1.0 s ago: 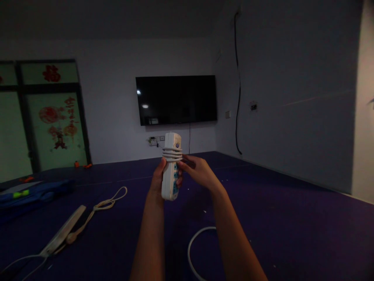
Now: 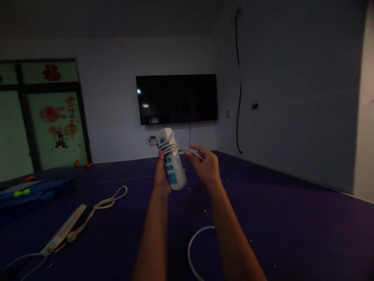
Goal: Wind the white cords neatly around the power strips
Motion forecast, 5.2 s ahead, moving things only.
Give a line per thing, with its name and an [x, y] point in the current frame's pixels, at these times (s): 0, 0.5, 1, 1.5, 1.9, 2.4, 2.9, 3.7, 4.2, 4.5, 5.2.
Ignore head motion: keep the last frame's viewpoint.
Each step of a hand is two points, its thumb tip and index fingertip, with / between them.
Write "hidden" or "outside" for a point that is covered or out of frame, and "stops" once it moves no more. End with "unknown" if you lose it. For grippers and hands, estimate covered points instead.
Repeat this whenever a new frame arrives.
white corded power strip with blue sockets: [172, 159] [173, 162] [173, 162] [177, 158] [172, 159] [165, 164] [172, 165] [175, 159] [164, 162] [177, 164] [177, 163]
left hand: [161, 151]/[175, 154] [161, 150]/[182, 154] [161, 150]/[180, 154] [163, 151]/[179, 154] [170, 153]/[177, 154] [148, 149]/[172, 159] [158, 149]/[179, 158] [177, 149]/[177, 150] [151, 152]/[177, 151] [168, 153]/[189, 162] [183, 158]/[175, 154]
right hand: [186, 153]/[188, 147] [185, 156]/[182, 148] [179, 167]/[182, 149] [177, 163]/[185, 154] [171, 165]/[180, 160] [187, 153]/[191, 165] [178, 167]/[172, 152] [177, 163]/[181, 146] [196, 157]/[192, 153] [193, 155]/[186, 149] [184, 160]/[188, 148]

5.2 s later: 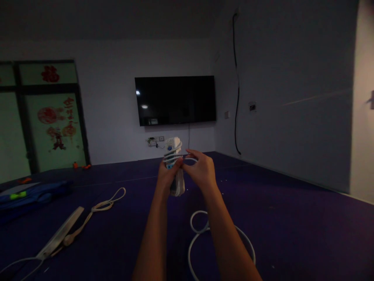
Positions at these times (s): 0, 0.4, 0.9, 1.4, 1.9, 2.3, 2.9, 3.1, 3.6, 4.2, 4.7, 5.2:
white corded power strip with blue sockets: [175, 165] [164, 165] [164, 168] [173, 169] [181, 152] [166, 159] [175, 163] [178, 168] [181, 154] [175, 163] [176, 169] [172, 164]
left hand: [180, 159]/[173, 156] [160, 154]/[163, 154] [151, 154]/[177, 152] [164, 154]/[186, 164] [190, 172]/[170, 144] [170, 164]/[173, 151] [172, 167]/[183, 164] [182, 169]/[185, 167] [190, 174]/[170, 147] [174, 169]/[181, 161] [187, 175]/[182, 164] [181, 166]/[170, 153]
right hand: [181, 162]/[185, 150] [175, 163]/[178, 152] [185, 163]/[178, 159] [176, 167]/[177, 164] [181, 156]/[192, 154] [197, 148]/[197, 156] [181, 157]/[179, 151] [181, 162]/[183, 156] [181, 157]/[190, 150] [195, 154]/[190, 155] [179, 161]/[184, 159] [183, 155]/[190, 150]

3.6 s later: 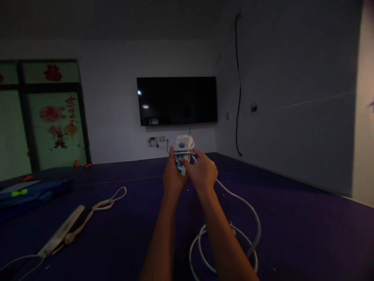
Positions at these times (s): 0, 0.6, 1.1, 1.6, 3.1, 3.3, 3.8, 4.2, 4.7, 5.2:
white corded power strip with blue sockets: [183, 155] [178, 163] [178, 169] [174, 164] [179, 155] [177, 164] [175, 167] [176, 169] [176, 165] [178, 187]
left hand: [192, 174]/[172, 148] [177, 169]/[184, 161] [189, 175]/[184, 165] [184, 166]/[172, 153] unknown
right hand: [183, 157]/[193, 151] [197, 154]/[192, 156] [181, 161]/[186, 159] [185, 155]/[192, 151] [179, 159]/[190, 151] [189, 152]/[191, 151] [189, 156]/[186, 148] [181, 162]/[188, 162] [188, 157]/[195, 161] [221, 148]/[212, 156]

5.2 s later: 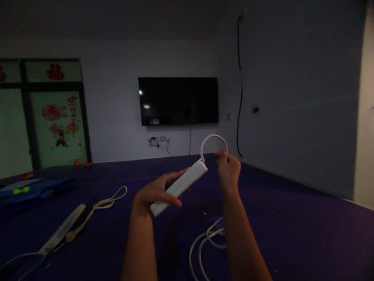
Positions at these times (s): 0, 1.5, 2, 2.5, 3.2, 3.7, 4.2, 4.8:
white corded power strip with blue sockets: [179, 187] [165, 207] [165, 215] [172, 224] [170, 222] [171, 222] [165, 223] [167, 220]
left hand: [180, 207]/[191, 176] [157, 215]/[162, 211] unknown
right hand: [223, 149]/[214, 156] [202, 161]/[204, 159] [200, 166]/[202, 165] [195, 176]/[191, 168] [189, 161]/[188, 153] [191, 202]/[178, 189] [210, 171]/[208, 169] [216, 154]/[210, 148]

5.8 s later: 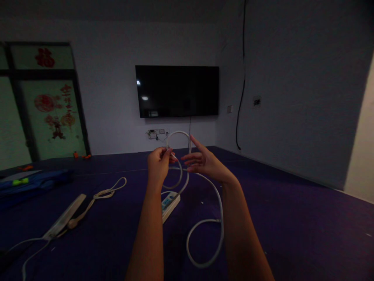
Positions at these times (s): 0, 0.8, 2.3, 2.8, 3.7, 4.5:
left hand: [172, 149]/[174, 153] [107, 151]/[106, 150] [99, 137]/[113, 136] [97, 156]/[104, 149] unknown
right hand: [189, 173]/[191, 139] [195, 154]/[192, 155] [142, 194]/[148, 164] [178, 153]/[182, 162] [200, 172]/[205, 176] [202, 143]/[202, 151]

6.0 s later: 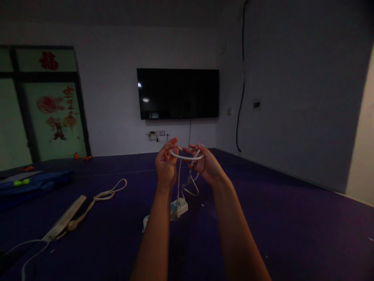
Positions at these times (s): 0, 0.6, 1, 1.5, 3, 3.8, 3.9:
white corded power strip with blue sockets: [169, 212] [169, 213] [166, 214] [167, 231] [146, 229] [144, 223] [145, 223]
left hand: [179, 150]/[177, 148] [194, 165]/[188, 152] [200, 175]/[195, 182] [188, 155]/[187, 161] [156, 148]/[154, 158] [128, 147]/[127, 155] [130, 147]/[129, 155]
right hand: [196, 144]/[190, 147] [198, 142]/[192, 146] [207, 140]/[202, 142] [225, 139]/[212, 144] [234, 148]/[217, 151] [247, 161]/[244, 159] [252, 162]/[251, 158]

